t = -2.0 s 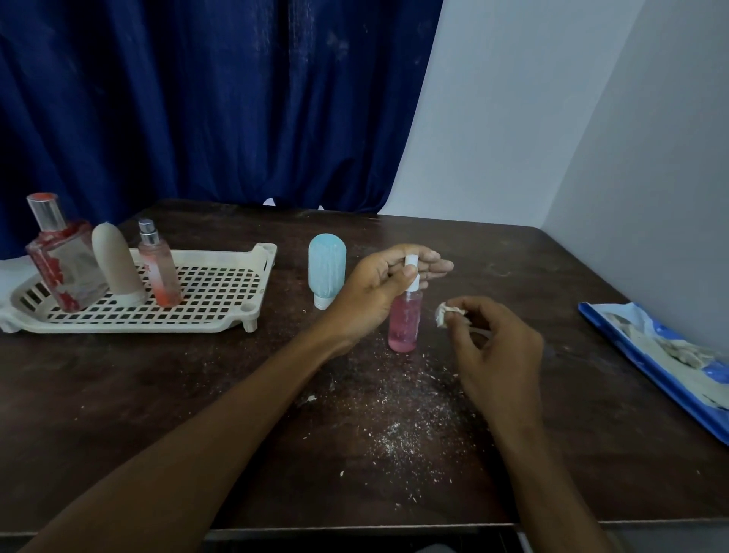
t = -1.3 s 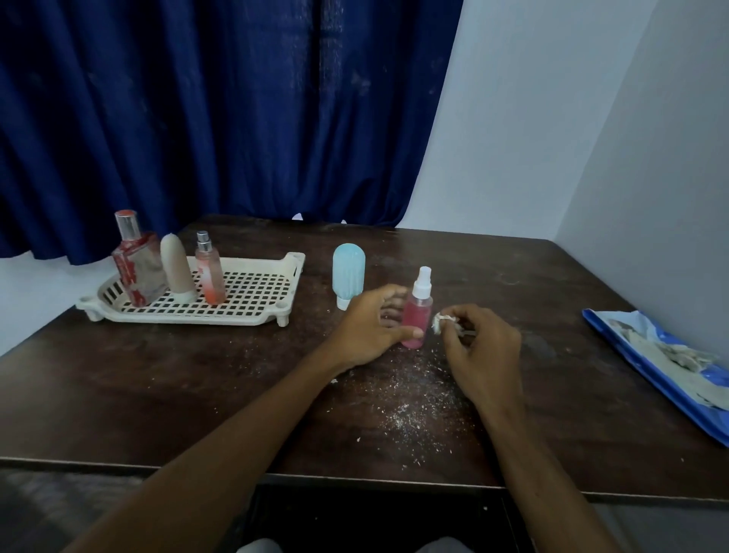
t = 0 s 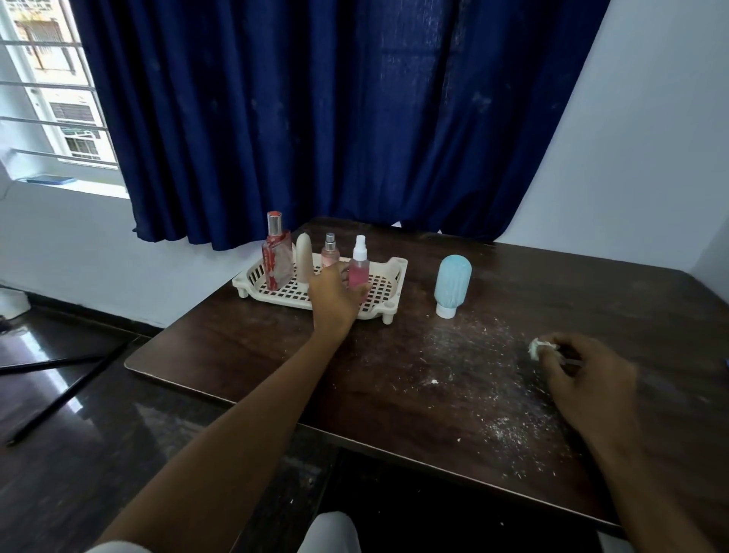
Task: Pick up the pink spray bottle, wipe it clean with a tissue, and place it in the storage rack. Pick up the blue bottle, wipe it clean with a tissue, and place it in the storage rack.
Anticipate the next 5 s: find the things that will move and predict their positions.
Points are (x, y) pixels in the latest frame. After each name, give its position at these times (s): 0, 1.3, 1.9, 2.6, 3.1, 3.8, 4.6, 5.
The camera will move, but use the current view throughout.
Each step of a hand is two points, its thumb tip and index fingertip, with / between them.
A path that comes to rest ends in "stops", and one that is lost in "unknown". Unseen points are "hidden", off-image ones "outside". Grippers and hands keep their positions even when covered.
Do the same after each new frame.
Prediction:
light blue squeeze bottle: (452, 284) (454, 284) (510, 291) (510, 305) (505, 309) stops
crumpled white tissue: (540, 348) (543, 347) (558, 343) (552, 291) (526, 277) (530, 276) (524, 286) (527, 289)
left hand: (373, 285)/(353, 266) (479, 301)/(436, 252) (534, 298)/(529, 281) (505, 268)/(540, 285) (506, 272)/(533, 286) stops
right hand: (545, 351)/(540, 342) (549, 350)/(543, 341) (565, 348)/(559, 335) (545, 299)/(552, 282) (529, 280)/(528, 268) (531, 279)/(529, 267) (523, 289)/(522, 275) (527, 293)/(526, 278)

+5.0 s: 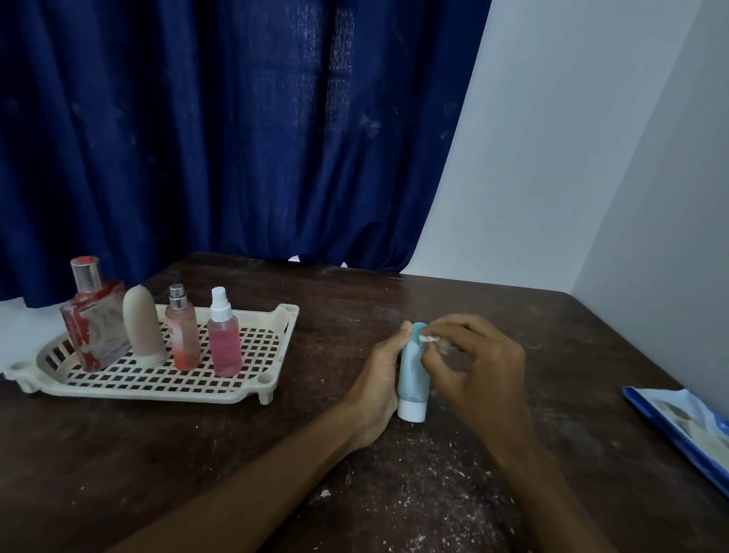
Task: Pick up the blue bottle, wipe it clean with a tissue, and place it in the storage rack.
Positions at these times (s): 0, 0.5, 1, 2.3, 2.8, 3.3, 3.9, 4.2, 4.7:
crumpled white tissue: (433, 341) (430, 333) (434, 339) (433, 348) (422, 344) (427, 340) (419, 338) (415, 345) (413, 344)
left hand: (412, 321)/(443, 340) (405, 321)/(440, 351) (406, 322)/(441, 351) (394, 318)/(433, 338) (402, 320)/(436, 342) (408, 323)/(439, 345) stops
right hand: (433, 345)/(430, 328) (437, 338)/(429, 326) (438, 344)/(433, 330) (430, 355)/(427, 339) (423, 349)/(417, 333) (429, 346)/(424, 330) (419, 345)/(416, 328) (414, 351)/(412, 333) (412, 350)/(411, 332)

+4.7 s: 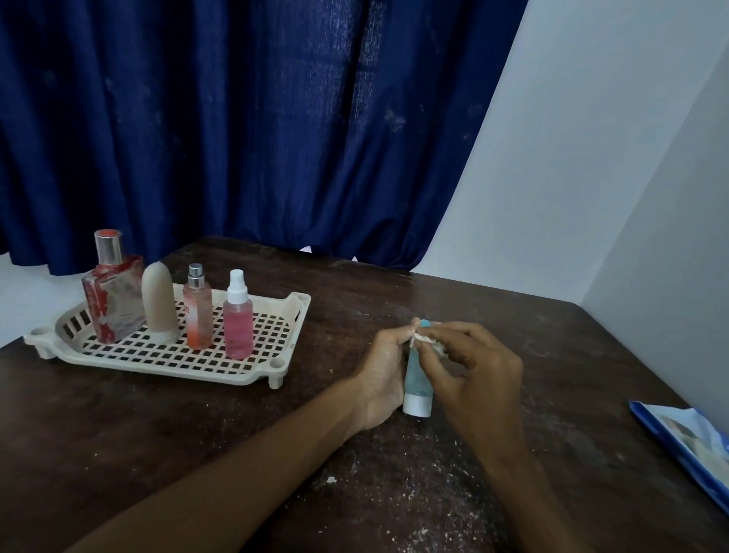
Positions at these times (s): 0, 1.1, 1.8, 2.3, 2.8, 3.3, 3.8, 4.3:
light blue squeeze bottle: (418, 369) (403, 355) (392, 352) (396, 352) stops
crumpled white tissue: (426, 341) (450, 337) (419, 368) (425, 374) (406, 380) (425, 370) (417, 368) (423, 370)
left hand: (423, 322)/(447, 335) (391, 310)/(432, 326) (377, 311)/(419, 324) (380, 311)/(421, 324) (383, 309)/(422, 320) (384, 308)/(423, 320) stops
right hand: (424, 347)/(425, 328) (453, 341)/(451, 323) (409, 368)/(406, 354) (411, 377)/(412, 366) (396, 384)/(396, 371) (410, 374)/(412, 363) (407, 371)/(406, 359) (412, 371)/(413, 361)

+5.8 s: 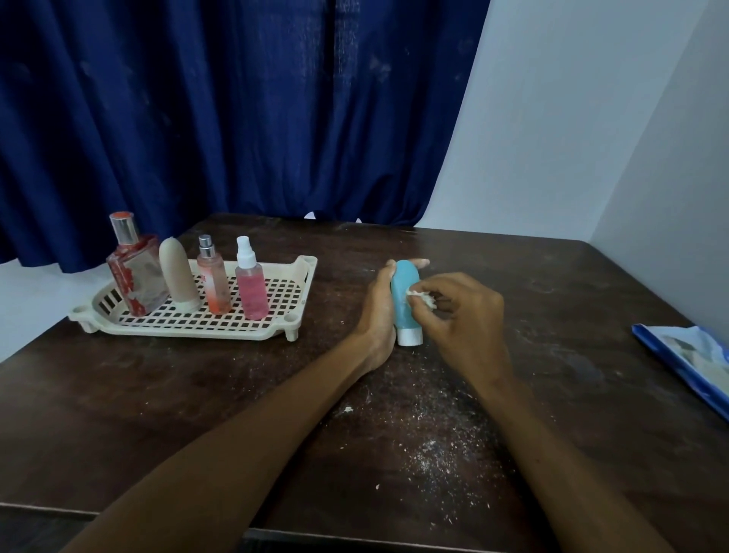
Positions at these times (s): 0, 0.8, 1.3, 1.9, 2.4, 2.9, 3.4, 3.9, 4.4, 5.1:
light blue squeeze bottle: (406, 302) (406, 303) (403, 308) (403, 307) (394, 302) (388, 301) (392, 302) (415, 312) (416, 309) (423, 308)
crumpled white tissue: (423, 298) (421, 304) (422, 295) (430, 301) (420, 309) (418, 307) (426, 303) (444, 279) (442, 279) (453, 278)
left hand: (391, 263)/(429, 268) (394, 263)/(431, 268) (391, 266)/(432, 277) (390, 260)/(428, 282) (382, 259)/(421, 278) (376, 260)/(414, 272) (380, 260)/(418, 276) (411, 254)/(445, 298) (419, 268)/(429, 281) (415, 263)/(443, 286)
right hand: (414, 298)/(414, 286) (413, 305)/(411, 293) (418, 294)/(414, 282) (424, 299)/(420, 289) (417, 308)/(409, 298) (415, 306)/(409, 295) (419, 303)/(415, 291) (445, 276)/(443, 272) (442, 277)/(441, 270) (455, 275)/(453, 270)

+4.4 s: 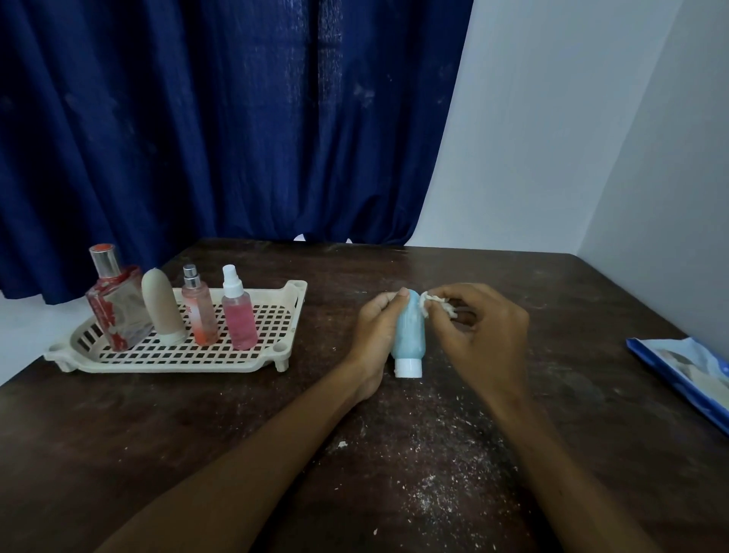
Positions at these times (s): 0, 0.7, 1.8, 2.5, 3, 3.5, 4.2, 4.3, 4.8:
light blue squeeze bottle: (409, 333) (417, 331) (426, 333) (425, 336) (426, 336) (422, 336) (431, 341) (432, 340) (426, 332)
crumpled white tissue: (434, 302) (445, 300) (452, 292) (449, 299) (445, 297) (432, 312) (443, 288) (446, 287) (457, 296)
left hand: (410, 290)/(421, 303) (406, 285)/(436, 307) (423, 294)/(446, 306) (421, 299)/(441, 295) (427, 298)/(439, 290) (421, 313)/(431, 288) (441, 310)/(453, 293) (442, 311)/(452, 293) (431, 303)/(441, 277)
right hand: (434, 300)/(433, 293) (447, 297)/(445, 292) (453, 292)/(450, 283) (448, 298)/(444, 288) (444, 298)/(442, 286) (434, 315)/(429, 298) (452, 289)/(448, 275) (455, 287)/(452, 275) (464, 295)/(458, 284)

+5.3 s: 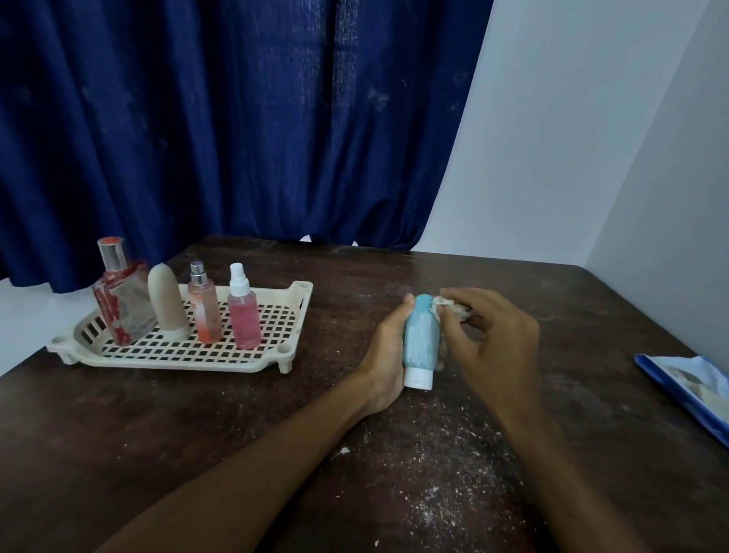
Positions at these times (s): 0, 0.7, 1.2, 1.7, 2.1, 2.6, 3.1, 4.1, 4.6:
light blue squeeze bottle: (421, 341) (419, 343) (417, 339) (420, 339) (422, 341) (421, 340) (418, 340) (415, 336) (406, 336)
crumpled white tissue: (445, 304) (445, 315) (439, 312) (434, 323) (438, 319) (432, 317) (418, 335) (437, 311) (426, 326)
left hand: (416, 294)/(454, 321) (413, 298)/(444, 316) (407, 299)/(440, 299) (404, 301)/(439, 299) (411, 300)/(442, 299) (411, 299)/(440, 298) (409, 297)/(435, 295) (399, 299)/(433, 305) (390, 296)/(430, 304)
right hand: (447, 306)/(446, 291) (440, 317)/(439, 304) (440, 318)/(438, 300) (433, 326)/(428, 309) (436, 323)/(436, 307) (429, 323)/(429, 305) (418, 338)/(409, 321) (438, 320)/(436, 300) (424, 332)/(420, 317)

